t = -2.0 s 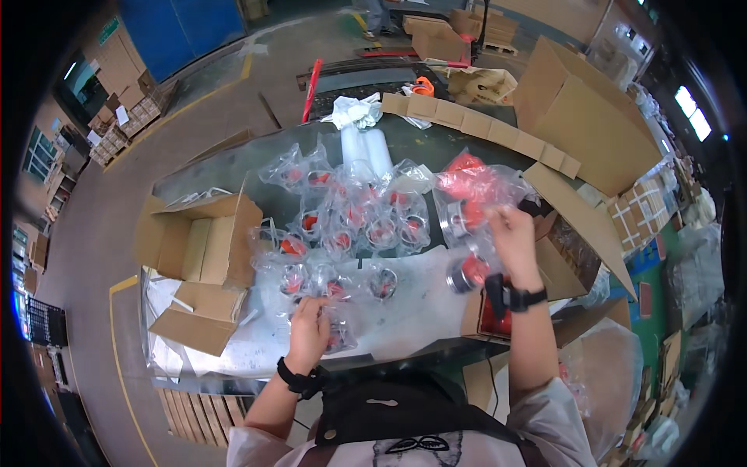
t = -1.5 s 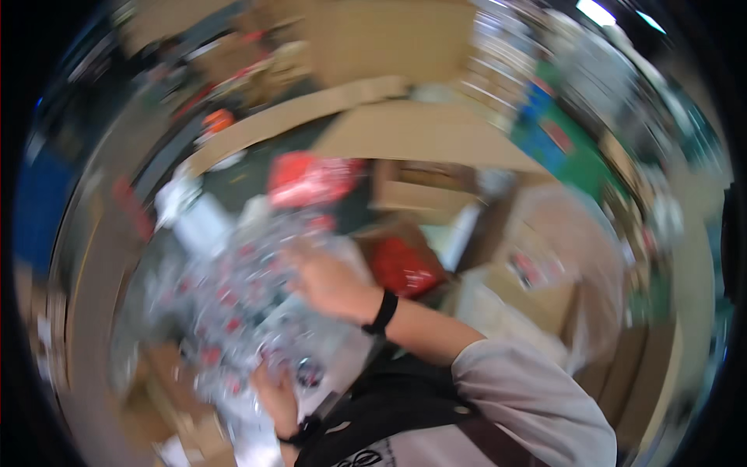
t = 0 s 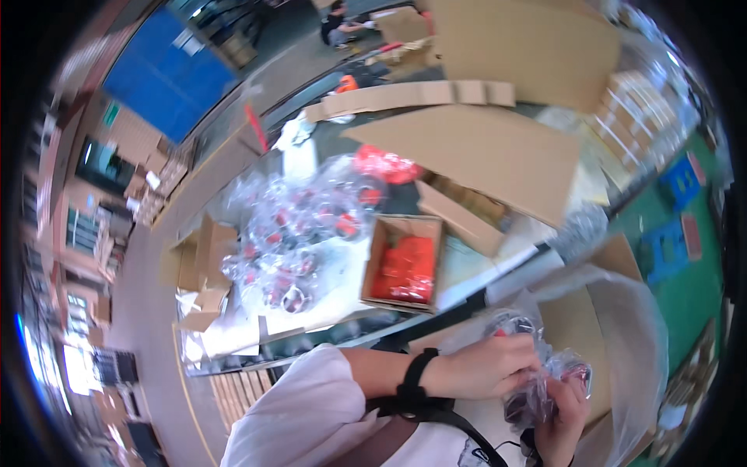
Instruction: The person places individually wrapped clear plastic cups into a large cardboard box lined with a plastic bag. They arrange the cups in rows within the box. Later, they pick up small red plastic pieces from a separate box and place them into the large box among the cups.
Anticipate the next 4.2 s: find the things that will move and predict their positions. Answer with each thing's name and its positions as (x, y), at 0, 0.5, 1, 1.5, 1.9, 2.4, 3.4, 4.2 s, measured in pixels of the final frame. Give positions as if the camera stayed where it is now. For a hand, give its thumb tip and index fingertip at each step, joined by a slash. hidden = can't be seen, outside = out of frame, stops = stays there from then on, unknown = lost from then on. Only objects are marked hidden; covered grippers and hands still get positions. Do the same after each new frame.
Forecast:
bunch of bagged lids with red parts: (537, 374) (267, 249) (262, 251) hidden hidden hidden hidden hidden
flat cardboard sheet: (578, 339) (578, 339) (578, 339) (578, 339) (556, 374) (566, 369) (531, 85) (611, 136)
large translucent plastic liner bag: (613, 339) (613, 339) (613, 339) (565, 399) (586, 376) (586, 376) (586, 376) (573, 380)
left hand: (525, 378)/(532, 368) (267, 241)/(267, 234) (264, 241)/(252, 220) (481, 402)/(493, 394) (506, 317)/(488, 304) (506, 311)/(501, 303) (414, 333)/(435, 335) (452, 354)/(453, 352)
right hand: (541, 400)/(545, 384) (276, 236)/(275, 231) (280, 241)/(272, 214) (520, 443)/(528, 445) (539, 440)/(532, 442) (528, 426)/(549, 423) (639, 176)/(653, 150) (533, 460)/(538, 450)

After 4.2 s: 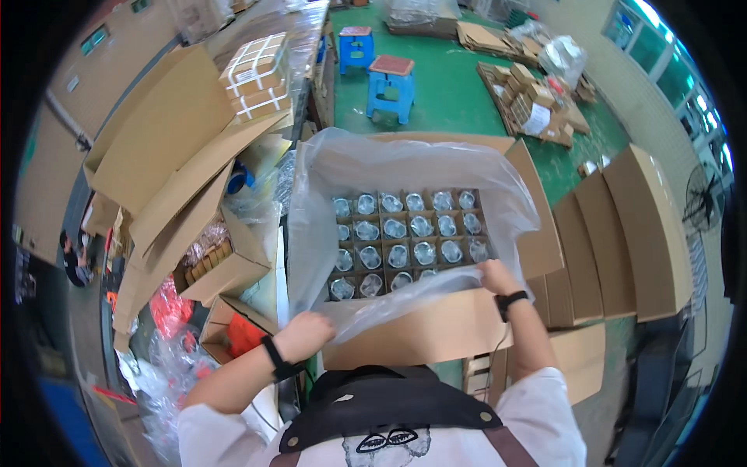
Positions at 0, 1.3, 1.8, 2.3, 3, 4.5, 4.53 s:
large translucent plastic liner bag: (409, 228) (399, 264) stops
clear cup in plastic wrapper: (398, 255) (398, 255) (398, 255) (413, 253) stops
clear cup in plastic wrapper: (402, 281) (402, 281) (402, 281) (402, 281) (402, 281) (426, 281) (426, 280)
left hand: (324, 338)/(323, 337) (343, 258)/(342, 268) (402, 264)/(398, 264) (410, 264)/(406, 252) (393, 259)/(388, 256) (420, 294)/(419, 290) (418, 295)/(418, 292)
right hand: (485, 275)/(476, 270) (470, 266)/(476, 239) (425, 251)/(422, 256) (415, 264)/(414, 264) (438, 263)/(436, 260) (442, 294)/(447, 294) (443, 291)/(448, 291)

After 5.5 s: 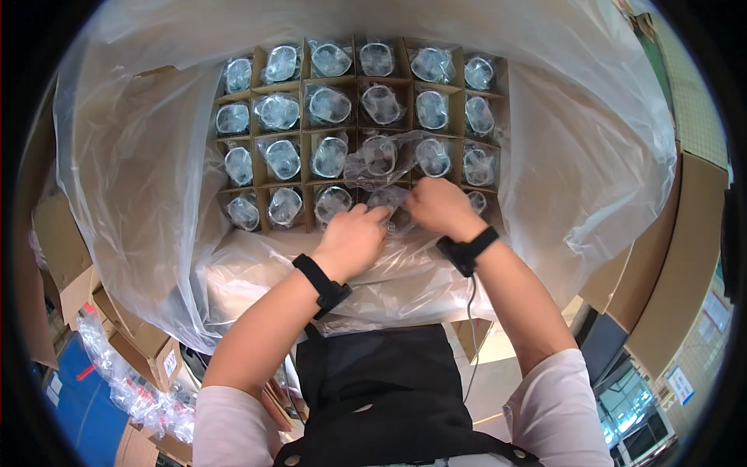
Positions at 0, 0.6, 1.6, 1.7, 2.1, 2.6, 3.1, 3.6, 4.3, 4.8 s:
clear cup in plastic wrapper: (238, 75) (238, 75) (242, 74) (242, 74) (244, 73) (250, 84) (243, 87) (237, 75) stops
left hand: (378, 240)/(381, 231) (356, 246)/(347, 239) (245, 82)/(248, 78) (244, 82)/(247, 78) (249, 79)/(249, 74) (242, 82)/(240, 76) (230, 86)/(226, 80) (205, 67)/(197, 61) (269, 76)/(264, 70) (267, 86)/(266, 64)
right hand: (413, 206)/(418, 208) (426, 198)/(430, 192) (218, 356)/(217, 356) (216, 358)/(214, 357) (181, 312)/(192, 336) (244, 60)/(250, 56) (243, 85)/(250, 67) (272, 36)/(273, 39) (285, 40)/(293, 53) (302, 81)/(310, 80)

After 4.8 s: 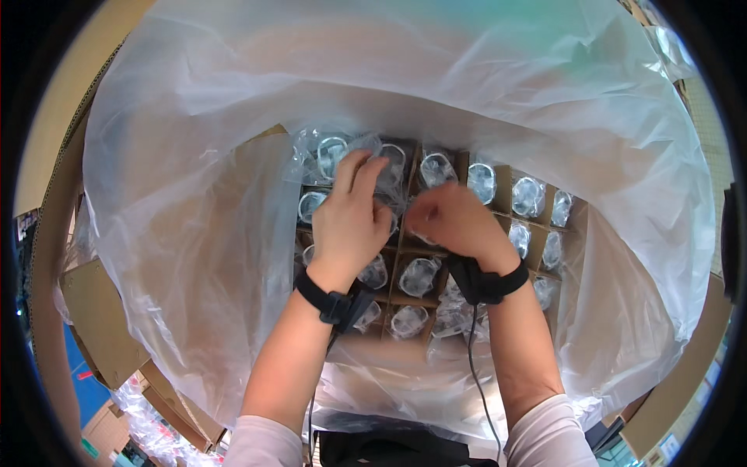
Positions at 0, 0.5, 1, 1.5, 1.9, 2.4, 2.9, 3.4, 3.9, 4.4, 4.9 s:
left hand: (374, 198)/(378, 172) (363, 213)/(364, 200) (449, 222)/(440, 192) (430, 207)/(427, 203) (435, 193)/(432, 182) (402, 181)/(394, 173) (393, 155)/(387, 134) (484, 206)/(479, 190) (496, 199)/(483, 189) (458, 167)/(445, 170) (473, 155)/(472, 151)
right hand: (413, 202)/(420, 200) (440, 143)/(444, 148) (447, 173)/(446, 176) (455, 173)/(453, 165) (445, 178)/(447, 176) (453, 182)/(464, 164) (505, 181)/(505, 181) (483, 183)/(489, 183) (508, 179)/(513, 168) (513, 179)/(534, 163) (528, 225)/(526, 220)

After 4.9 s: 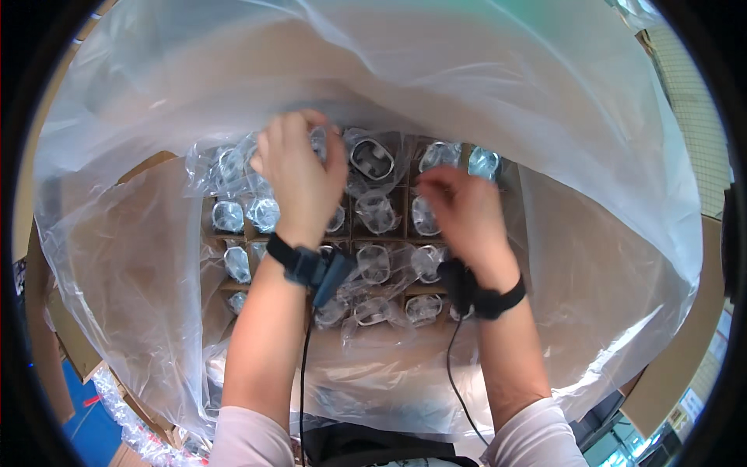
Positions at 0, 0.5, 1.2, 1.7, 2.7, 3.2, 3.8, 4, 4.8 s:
left hand: (330, 130)/(324, 126) (439, 185)/(433, 168) (434, 179)/(431, 169) (437, 183)/(437, 176) (402, 167)/(389, 160) (499, 209)/(491, 178) (485, 183)/(477, 182) (479, 177)/(480, 190) (475, 189)/(470, 182)
right hand: (425, 191)/(424, 186) (465, 151)/(466, 139) (456, 170)/(455, 143) (473, 186)/(475, 173) (502, 149)/(502, 142) (498, 165)/(508, 166) (487, 173)/(493, 171) (490, 167)/(497, 160) (513, 156)/(514, 133)

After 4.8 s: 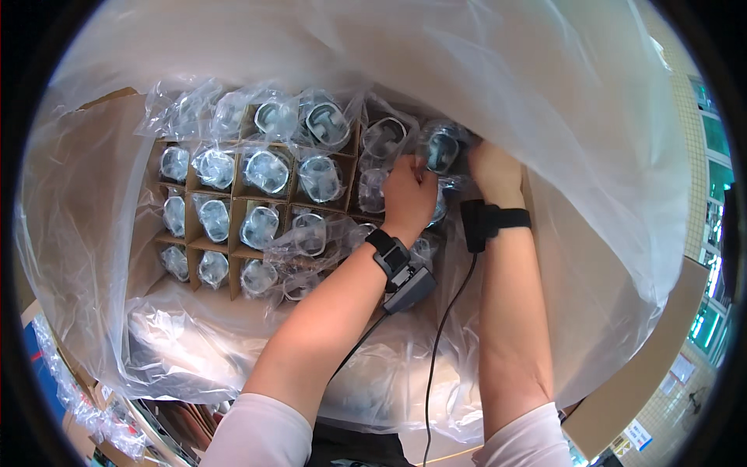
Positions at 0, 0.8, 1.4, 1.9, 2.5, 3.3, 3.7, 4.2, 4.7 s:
clear cup in plastic wrapper: (441, 151) (424, 145) stops
left hand: (425, 172)/(422, 165) (166, 175)/(166, 167) (174, 191)/(173, 194) (166, 172)/(177, 172) (223, 209)/(218, 180) (209, 202)/(202, 193) (189, 171)/(188, 162) (278, 226)/(272, 191) (265, 209)/(259, 200)
right hand: (471, 145)/(477, 124) (208, 257)/(205, 251) (186, 170)/(187, 158) (185, 160)/(203, 151) (240, 164)/(243, 163) (238, 179)/(256, 173) (252, 183)/(262, 175) (288, 174)/(290, 174) (271, 203)/(284, 201)

